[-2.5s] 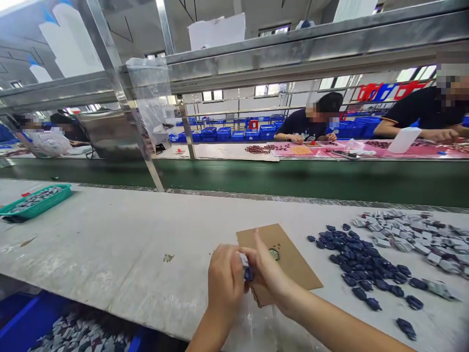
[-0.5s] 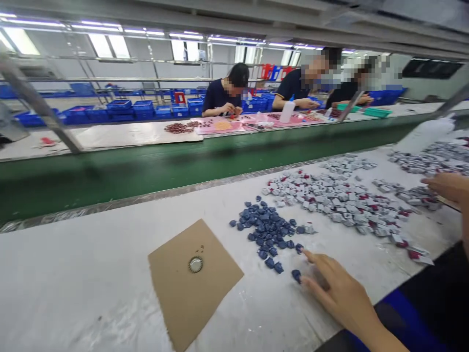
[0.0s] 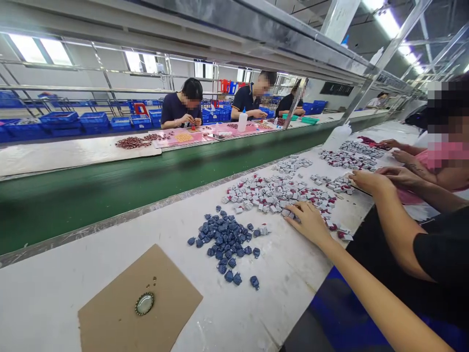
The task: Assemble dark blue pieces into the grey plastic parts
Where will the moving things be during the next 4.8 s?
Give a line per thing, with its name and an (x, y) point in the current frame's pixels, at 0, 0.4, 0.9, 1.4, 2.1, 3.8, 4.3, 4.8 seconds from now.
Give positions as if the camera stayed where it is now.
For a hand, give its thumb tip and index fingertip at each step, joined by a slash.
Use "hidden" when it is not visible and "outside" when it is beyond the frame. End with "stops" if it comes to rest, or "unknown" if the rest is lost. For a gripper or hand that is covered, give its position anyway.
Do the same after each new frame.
grey plastic part with maroon insert: (291, 215) (281, 231) (171, 335) outside outside outside outside outside
dark blue plastic piece: (254, 283) (254, 283) (254, 283) (254, 283) (256, 282) (156, 314) (152, 306) (147, 305)
right hand: (286, 216)/(286, 208) (277, 233)/(273, 227) (215, 295)/(205, 271) (181, 296)/(180, 289) (249, 293)/(246, 287) (143, 333)/(143, 324) (138, 323)/(138, 316) (141, 311)/(137, 315)

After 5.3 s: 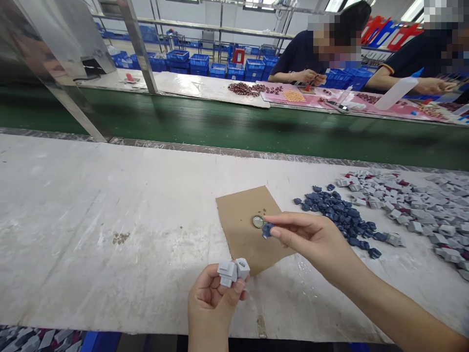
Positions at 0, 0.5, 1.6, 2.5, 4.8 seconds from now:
grey plastic part with maroon insert: (233, 271) (238, 268) (249, 291) (278, 290) hidden
dark blue plastic piece: (267, 230) (267, 215) (269, 274) (318, 292) hidden
left hand: (249, 274)/(234, 268) (256, 272)/(238, 265) (263, 286)/(252, 281) (284, 291)/(278, 274) unknown
right hand: (269, 227)/(261, 219) (270, 218)/(263, 218) (284, 283)/(271, 292) (266, 213)/(245, 242) (314, 212)/(310, 202)

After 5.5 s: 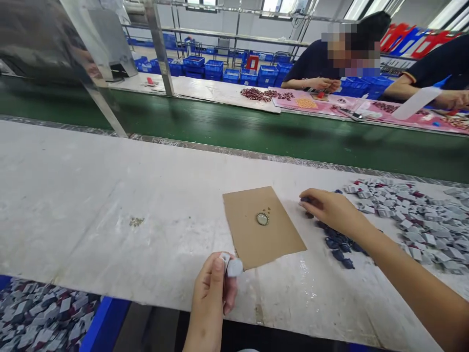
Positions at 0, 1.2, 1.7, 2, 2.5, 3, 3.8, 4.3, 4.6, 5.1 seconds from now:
grey plastic part with maroon insert: (231, 265) (228, 255) (244, 256) (245, 258) (251, 265) (250, 267) (244, 253) (247, 262) (247, 271) (247, 276)
dark blue plastic piece: (305, 199) (260, 216) (268, 232) (262, 252) (262, 256) (264, 253) (287, 235) (278, 250) (278, 255) (262, 259)
left hand: (222, 254)/(235, 267) (234, 257)/(226, 255) (252, 262)/(239, 259) (254, 264)/(241, 263) (259, 268)/(244, 264) (252, 268)/(244, 263) (249, 262)/(230, 250) (259, 264)/(248, 258) (263, 270)/(247, 271) (257, 270)/(246, 271)
right hand: (301, 205)/(298, 203) (258, 217)/(266, 225) (266, 218)/(269, 238) (259, 241)/(266, 259) (257, 247)/(264, 265) (266, 251)/(265, 262) (291, 245)/(286, 242) (277, 256)/(269, 247) (279, 258)/(268, 247) (285, 269)/(257, 252)

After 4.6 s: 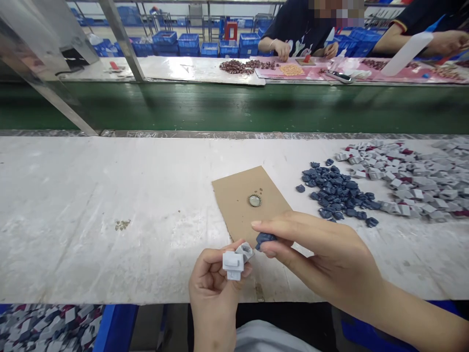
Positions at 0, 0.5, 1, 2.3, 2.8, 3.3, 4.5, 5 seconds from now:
dark blue plastic piece: (265, 241) (249, 248) (249, 250) hidden hidden hidden hidden hidden
grey plastic part with maroon insert: hidden hidden hidden (465, 192) outside (238, 257) (213, 267) (207, 264)
dark blue plastic piece: (300, 189) (300, 189) (300, 189) (300, 189) (300, 189) (300, 189) (273, 214) (257, 203)
right hand: (267, 243)/(253, 234) (274, 253)/(241, 241) (267, 256)/(243, 247) (450, 194)/(404, 194) (455, 221)/(445, 215) (313, 202)/(305, 193) (267, 218)/(263, 215) (258, 210)/(254, 202)

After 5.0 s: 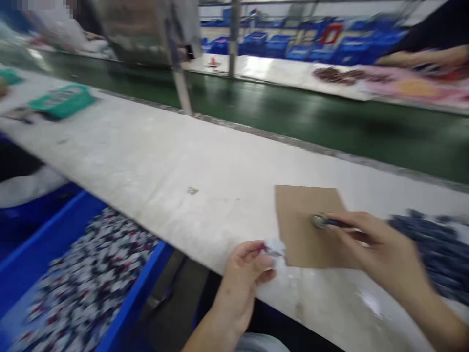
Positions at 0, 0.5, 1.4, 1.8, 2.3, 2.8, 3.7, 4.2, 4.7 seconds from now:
grey plastic part with maroon insert: (274, 251) (281, 247) (307, 254) (298, 250) (309, 257) (319, 269) (303, 264) (384, 346) outside
dark blue plastic piece: (328, 222) (322, 217) (345, 234) (321, 217) (341, 227) (341, 260) (321, 261) (396, 332) (389, 342)
left hand: (274, 254)/(264, 246) (287, 248)/(273, 240) (323, 261)/(303, 241) (314, 255)/(295, 242) (325, 266)/(307, 246) (337, 275)/(320, 257) (312, 267)/(310, 257) (340, 309)/(394, 325) (351, 326)/(401, 331)
right hand: (335, 229)/(328, 220) (335, 221)/(320, 219) (359, 237)/(351, 226) (332, 219)/(319, 215) (351, 226)/(341, 219) (364, 271)/(358, 260) (337, 266)/(325, 258) (358, 234)/(344, 299) (365, 246)/(357, 312)

